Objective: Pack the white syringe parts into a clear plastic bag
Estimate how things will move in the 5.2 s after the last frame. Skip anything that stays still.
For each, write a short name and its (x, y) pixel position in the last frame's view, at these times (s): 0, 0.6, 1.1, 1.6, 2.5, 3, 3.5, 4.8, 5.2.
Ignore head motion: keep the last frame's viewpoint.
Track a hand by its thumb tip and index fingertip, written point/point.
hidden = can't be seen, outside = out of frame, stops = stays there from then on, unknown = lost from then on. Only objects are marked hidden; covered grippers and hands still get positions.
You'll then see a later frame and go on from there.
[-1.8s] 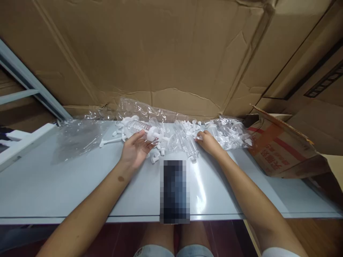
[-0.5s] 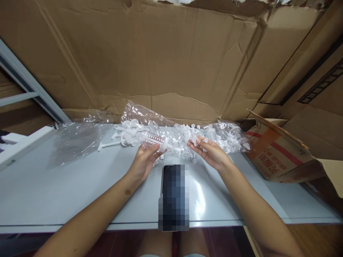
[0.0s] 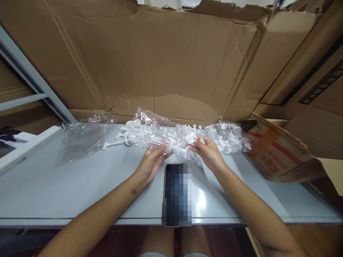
clear syringe with white plunger: (163, 143) (164, 146) (164, 146) (165, 146) (169, 149) (158, 139) (177, 142) (182, 152) (192, 147)
clear plastic bag: (163, 131) (168, 144) (167, 144) (169, 145) (174, 146) (170, 131) (180, 135) (173, 139) (181, 139)
bunch of white nozzles: (199, 141) (192, 139) (192, 139) (194, 137) hidden hidden hidden hidden hidden
left hand: (166, 145)/(164, 146) (164, 143)/(164, 144) (162, 143)/(166, 143) (162, 142)/(166, 143) (165, 145)/(169, 147) (156, 140)/(158, 141) (176, 158)/(182, 154) (173, 155)/(172, 145) (174, 153)/(173, 142)
right hand: (193, 138)/(197, 141) (192, 141)/(192, 137) (193, 147)/(187, 135) (193, 143)/(190, 145) (203, 146)/(206, 143) (190, 158)/(186, 152) (197, 136)/(192, 141) (179, 165)/(178, 145) (196, 157)/(193, 144)

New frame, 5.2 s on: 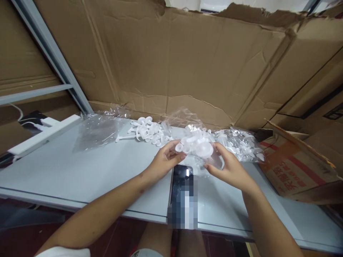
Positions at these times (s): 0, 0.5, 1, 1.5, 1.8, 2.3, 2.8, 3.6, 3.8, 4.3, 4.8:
clear syringe with white plunger: (205, 151) (208, 148) (201, 159) (203, 154) (204, 154) (210, 147) (216, 142) (199, 161) (197, 162) (198, 160) (204, 156)
clear plastic bag: (195, 141) (194, 137) (193, 148) (192, 142) (191, 136) (200, 134) (212, 127) (189, 151) (189, 155) (190, 154) (191, 148)
left hand: (187, 154)/(186, 143) (179, 148)/(176, 136) (183, 150)/(188, 150) (179, 144)/(176, 148) (177, 144)/(179, 144) (190, 161)/(191, 157) (192, 172)/(193, 163) (185, 160)/(184, 150) (186, 159)/(185, 153) (187, 157)/(186, 148) (187, 154)/(186, 152)
right hand: (207, 161)/(206, 147) (206, 159)/(206, 148) (200, 170)/(197, 156) (200, 166)/(199, 153) (200, 166)/(199, 152) (205, 157)/(206, 142) (209, 152)/(212, 138) (196, 175)/(193, 153) (193, 174)/(191, 154) (192, 172)/(192, 155) (199, 168)/(198, 150)

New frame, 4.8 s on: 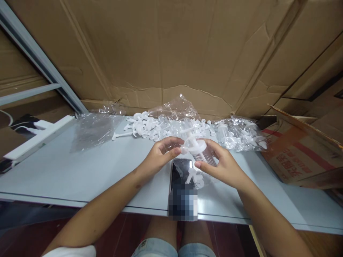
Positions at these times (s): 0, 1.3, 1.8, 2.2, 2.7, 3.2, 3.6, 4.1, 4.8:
clear syringe with white plunger: (202, 149) (196, 151) (202, 149) (216, 143) (216, 143) (215, 144) (213, 144) (215, 147) (215, 154)
clear plastic bag: (188, 141) (186, 139) (192, 137) (204, 136) (206, 138) (205, 138) (204, 139) (206, 147) (207, 155)
bunch of white nozzles: (195, 177) (189, 178) (196, 176) (211, 171) (212, 170) (212, 170) (211, 171) (219, 178) (225, 182)
bunch of small white syringe tips: hidden hidden hidden (166, 146) (169, 147) (169, 146) (170, 147) (170, 144) (167, 138)
left hand: (183, 149)/(182, 146) (184, 151)/(182, 145) (185, 149)/(183, 145) (168, 151)/(168, 144) (168, 152)/(172, 147) (167, 148)/(171, 145) (174, 150)/(173, 148) (173, 146)/(170, 149) (170, 140)/(168, 139)
right hand: (196, 162)/(195, 143) (194, 164)/(194, 142) (193, 159)/(197, 142) (208, 153)/(207, 138) (208, 149)/(208, 139) (206, 151)/(207, 139) (206, 152)/(207, 139) (210, 158)/(209, 148) (212, 166)/(208, 148)

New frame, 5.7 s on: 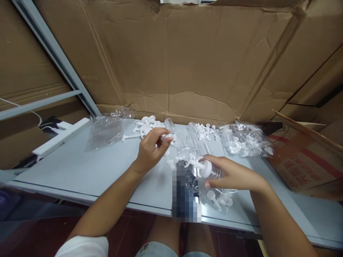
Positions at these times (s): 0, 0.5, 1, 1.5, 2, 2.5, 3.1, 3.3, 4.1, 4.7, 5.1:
clear syringe with white plunger: (208, 169) (209, 166) (210, 163) (212, 157) (208, 155) (209, 153) (208, 156) (208, 158) (208, 157) (210, 151) (211, 150)
clear plastic bag: (203, 171) (201, 168) (201, 163) (199, 151) (196, 146) (197, 145) (197, 153) (198, 157) (198, 155) (197, 142) (197, 136)
bunch of white nozzles: (219, 198) (216, 195) (215, 190) (211, 183) (205, 179) (207, 176) (210, 178) (211, 179) (210, 180) (205, 173) (204, 171)
bunch of small white syringe tips: (167, 138) (170, 145) (173, 146) (182, 147) (186, 141) (187, 145) (188, 155) (188, 160) (187, 159) (189, 145) (189, 142)
left hand: (170, 138)/(170, 134) (176, 146)/(176, 138) (172, 145)/(176, 135) (172, 142)/(171, 130) (177, 146)/(171, 121) (180, 150)/(180, 142) (180, 154)/(183, 153) (181, 157)/(186, 157) (179, 153)/(186, 154) (181, 148)/(175, 121) (183, 145)/(180, 150)
right hand: (206, 184)/(200, 165) (206, 180)/(199, 161) (207, 175)/(200, 157) (205, 169)/(202, 153) (202, 167)/(199, 147) (202, 162)/(201, 146) (203, 166)/(201, 152) (202, 167)/(201, 153) (201, 167)/(199, 152) (201, 158)/(203, 143) (202, 159)/(203, 142)

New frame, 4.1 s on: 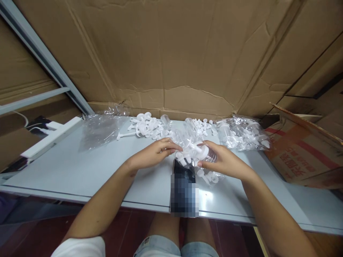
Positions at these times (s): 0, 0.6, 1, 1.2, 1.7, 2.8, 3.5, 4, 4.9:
clear syringe with white plunger: (205, 153) (207, 146) (208, 146) (203, 149) (208, 144) (200, 153) (201, 153) (201, 153) (204, 168)
clear plastic bag: (195, 151) (193, 138) (193, 132) (191, 137) (203, 126) (191, 139) (192, 134) (192, 134) (198, 153)
bunch of white nozzles: (207, 176) (203, 169) (201, 167) (199, 170) (198, 165) (193, 172) (193, 173) (193, 174) (186, 186)
bunch of small white syringe tips: (184, 156) (186, 141) (185, 138) (185, 142) (190, 147) hidden (184, 160) (184, 161) (186, 171)
left hand: (176, 150)/(182, 151) (177, 145)/(170, 117) (179, 142)/(176, 147) (180, 145)/(178, 149) (190, 163)/(189, 143) (188, 156)/(187, 154) (197, 169)/(191, 160) (197, 168)/(191, 160) (196, 170)/(193, 166)
right hand: (198, 163)/(196, 149) (198, 154)/(199, 139) (198, 155)/(200, 138) (197, 163)/(197, 140) (198, 154)/(205, 131) (191, 163)/(193, 147) (190, 161)/(194, 147) (189, 162)/(194, 145) (208, 142)/(206, 133)

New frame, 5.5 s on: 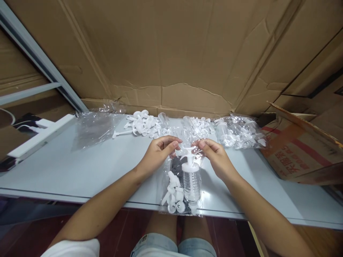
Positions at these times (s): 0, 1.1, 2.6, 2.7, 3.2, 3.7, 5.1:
clear syringe with white plunger: (191, 179) (189, 177) (189, 166) (189, 165) (188, 161) (186, 157) (190, 155)
clear plastic bag: (183, 171) (181, 169) (181, 160) (182, 159) (182, 155) (181, 150) (184, 150)
bunch of white nozzles: (175, 202) (171, 196) (171, 184) (171, 182) (172, 176) (167, 170) (175, 171)
bunch of small white syringe tips: (174, 185) (171, 179) (173, 170) (173, 169) (174, 164) (171, 159) (178, 160)
left hand: (179, 142)/(181, 143) (171, 138)/(175, 140) (174, 144)/(174, 136) (172, 142)/(172, 130) (179, 146)/(173, 126) (175, 140)/(169, 122) (176, 139)/(170, 144)
right hand: (199, 141)/(194, 146) (206, 146)/(202, 144) (204, 145)/(199, 145) (205, 145)/(200, 143) (205, 142)/(206, 134) (198, 143)/(200, 146) (201, 141)/(204, 141)

